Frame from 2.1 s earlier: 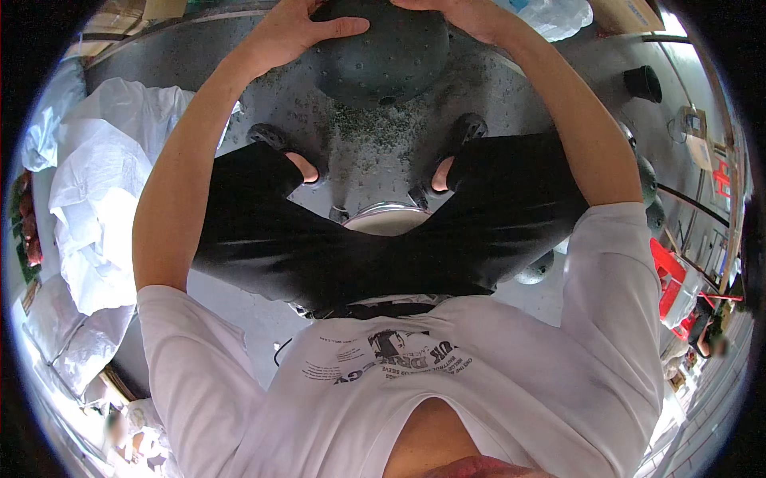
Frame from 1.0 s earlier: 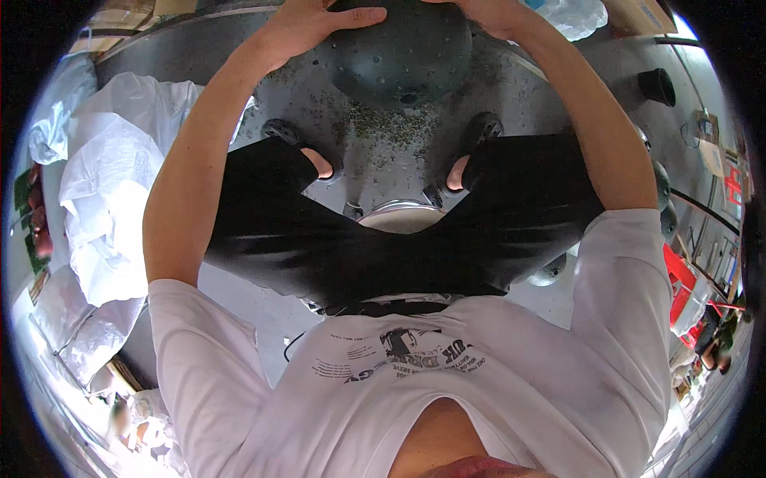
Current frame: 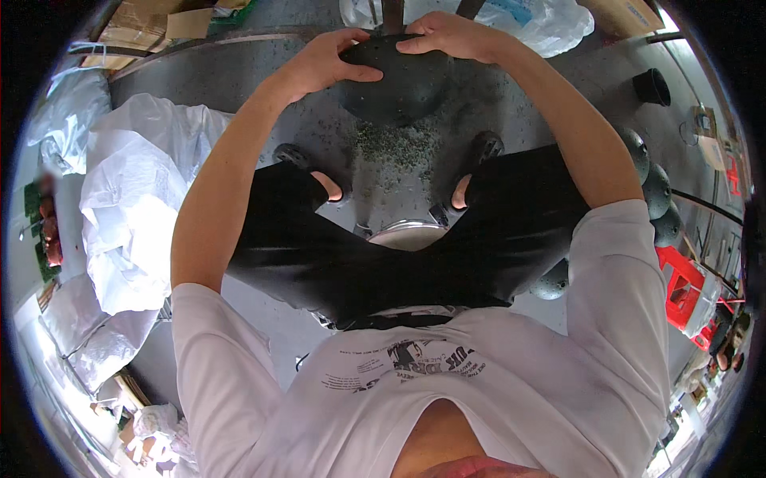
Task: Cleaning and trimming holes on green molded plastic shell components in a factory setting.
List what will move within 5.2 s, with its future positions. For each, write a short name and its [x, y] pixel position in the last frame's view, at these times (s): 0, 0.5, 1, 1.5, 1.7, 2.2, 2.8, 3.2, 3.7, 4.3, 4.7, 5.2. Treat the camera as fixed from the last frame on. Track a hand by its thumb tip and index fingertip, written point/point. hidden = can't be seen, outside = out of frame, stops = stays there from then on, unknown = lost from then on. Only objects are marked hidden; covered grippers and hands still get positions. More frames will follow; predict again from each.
left hand: [379, 74]/[371, 41] [366, 82]/[357, 57] [349, 103]/[348, 61] [374, 76]/[359, 46] [376, 63]/[357, 39] [366, 51]/[355, 38] [363, 50]/[354, 37] [365, 51]/[352, 38] [365, 44]/[353, 28] [383, 81]/[382, 49] [361, 85]/[353, 60] [357, 95]/[347, 66]
right hand: [398, 52]/[406, 54] [441, 46]/[430, 33] [420, 63]/[407, 53] [404, 50]/[412, 51] [401, 39]/[412, 43] [395, 26]/[403, 34] [394, 25]/[401, 38] [394, 24]/[401, 36] [393, 15]/[396, 24] [397, 54]/[400, 40] [438, 82]/[427, 44] [422, 69]/[411, 33]

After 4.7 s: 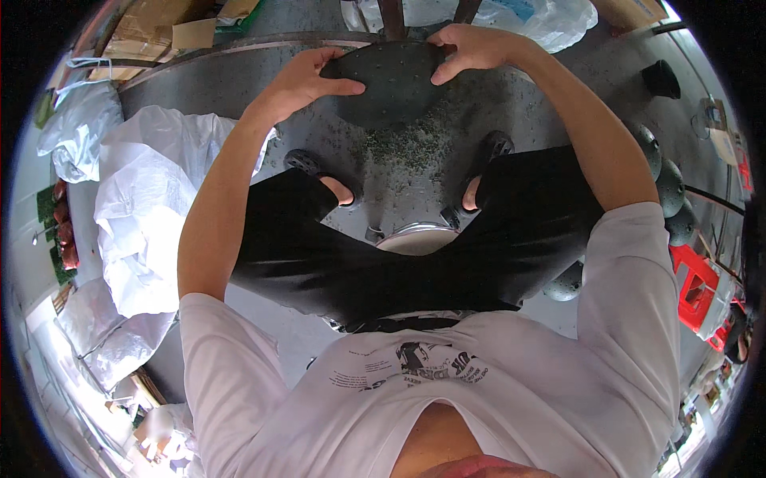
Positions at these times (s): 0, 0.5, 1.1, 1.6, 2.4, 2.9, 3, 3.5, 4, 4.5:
green perforated plastic dome shell: [387, 84] [395, 79] [387, 78] [417, 63] [410, 74] [401, 72] [401, 72] [394, 73] stops
left hand: [361, 91]/[353, 66] [358, 101]/[348, 72] [345, 101]/[344, 50] [312, 70]/[309, 65] [354, 62]/[355, 54] [367, 73]/[354, 44] [376, 80]/[350, 45] [370, 72]/[346, 35] [368, 68]/[346, 32] [363, 68]/[342, 34]
right hand: [439, 84]/[427, 45] [421, 72]/[409, 35] [404, 41]/[401, 44] [467, 39]/[452, 27] [465, 37]/[449, 27] [426, 38]/[434, 22] [420, 42]/[430, 27] [408, 19]/[426, 22] stops

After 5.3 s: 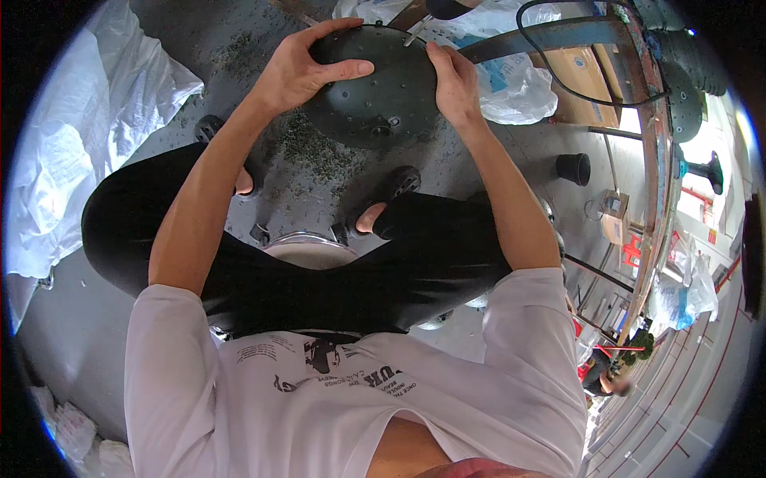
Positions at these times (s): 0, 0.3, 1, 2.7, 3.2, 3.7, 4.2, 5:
green perforated plastic dome shell: [373, 86] [375, 87] [372, 85] [378, 100] [389, 100] [388, 119] [378, 97] [383, 87]
left hand: [367, 71]/[360, 27] [368, 71]/[361, 26] [370, 65]/[362, 21] [348, 69]/[359, 72] [330, 71]/[339, 77] [368, 85]/[364, 78] [374, 81]/[361, 51] [381, 73]/[368, 26]
right hand: [430, 45]/[425, 59] [433, 44]/[428, 62] [430, 45]/[423, 59] [451, 60]/[433, 58] [453, 60]/[442, 75] [423, 64]/[424, 79] [413, 78]/[420, 74] [429, 57]/[422, 64]

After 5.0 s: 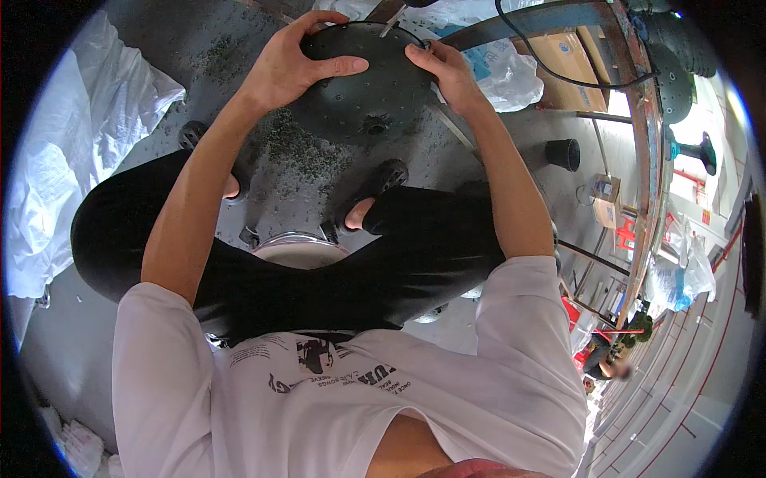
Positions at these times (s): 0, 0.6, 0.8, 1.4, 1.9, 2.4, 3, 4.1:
left hand: [359, 66]/[345, 20] [357, 64]/[343, 19] [359, 64]/[343, 18] [362, 65]/[344, 18] [361, 64]/[342, 19] [359, 62]/[336, 18] [357, 78]/[336, 33] [332, 36]/[340, 42]
right hand: [408, 48]/[403, 55] [407, 47]/[401, 55] [408, 46]/[402, 53] [410, 46]/[405, 54] [410, 46]/[403, 53] [411, 41]/[397, 48] [402, 51]/[404, 65] [432, 49]/[420, 50]

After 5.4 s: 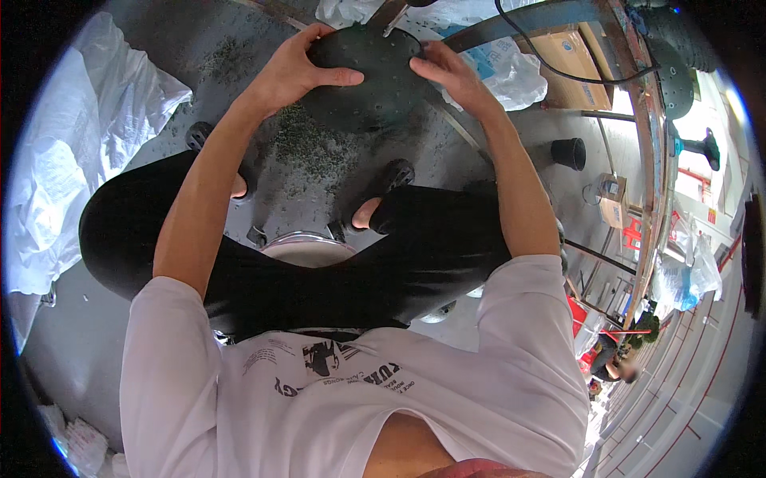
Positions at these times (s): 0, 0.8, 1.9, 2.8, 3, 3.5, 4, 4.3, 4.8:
green perforated plastic dome shell: [364, 78] [364, 75] [362, 77] [361, 79] [360, 78] [362, 80] [363, 90] [366, 89] [361, 100]
left hand: [361, 82]/[342, 38] [361, 65]/[332, 23] [362, 63]/[328, 21] [371, 56]/[332, 25] [370, 56]/[331, 26] [372, 51]/[332, 27] [359, 81]/[334, 40] [350, 98]/[335, 43] [356, 104]/[359, 53]
right hand: [413, 60]/[414, 48] [412, 64]/[414, 55] [411, 66]/[412, 57] [413, 65]/[413, 66] [414, 63]/[415, 67] [415, 63]/[413, 66] [403, 80]/[408, 70] [397, 98]/[400, 71] [390, 111]/[397, 72]

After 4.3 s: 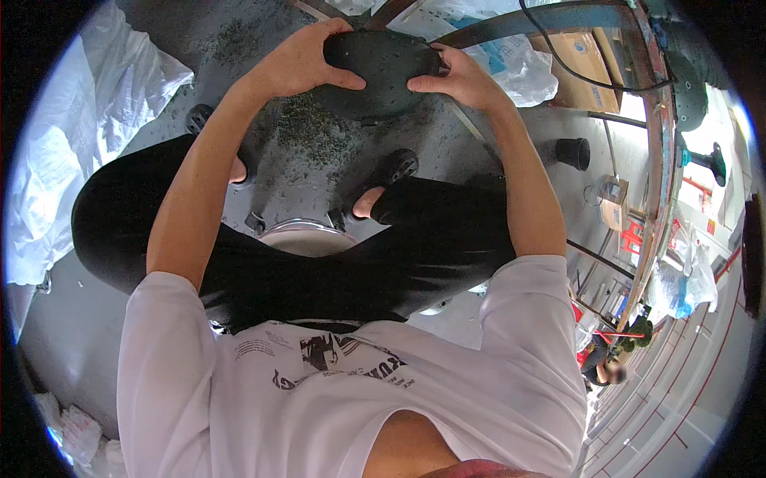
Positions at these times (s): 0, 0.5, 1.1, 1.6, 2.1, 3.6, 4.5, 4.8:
green perforated plastic dome shell: [376, 75] [370, 86] [368, 94] [384, 91] [384, 89] [383, 65] [376, 64] [376, 64]
left hand: [359, 83]/[345, 26] [366, 90]/[371, 38] [345, 103]/[355, 82] [341, 107]/[340, 92] [352, 39]/[334, 54] [374, 52]/[362, 7] [386, 36]/[359, 2] [388, 35]/[357, 1]
right hand: [408, 87]/[412, 59] [400, 99]/[408, 60] [418, 86]/[414, 50] [434, 63]/[431, 61] [435, 58]/[433, 59] [434, 46]/[440, 50] [424, 42]/[427, 52] [427, 41]/[429, 51]

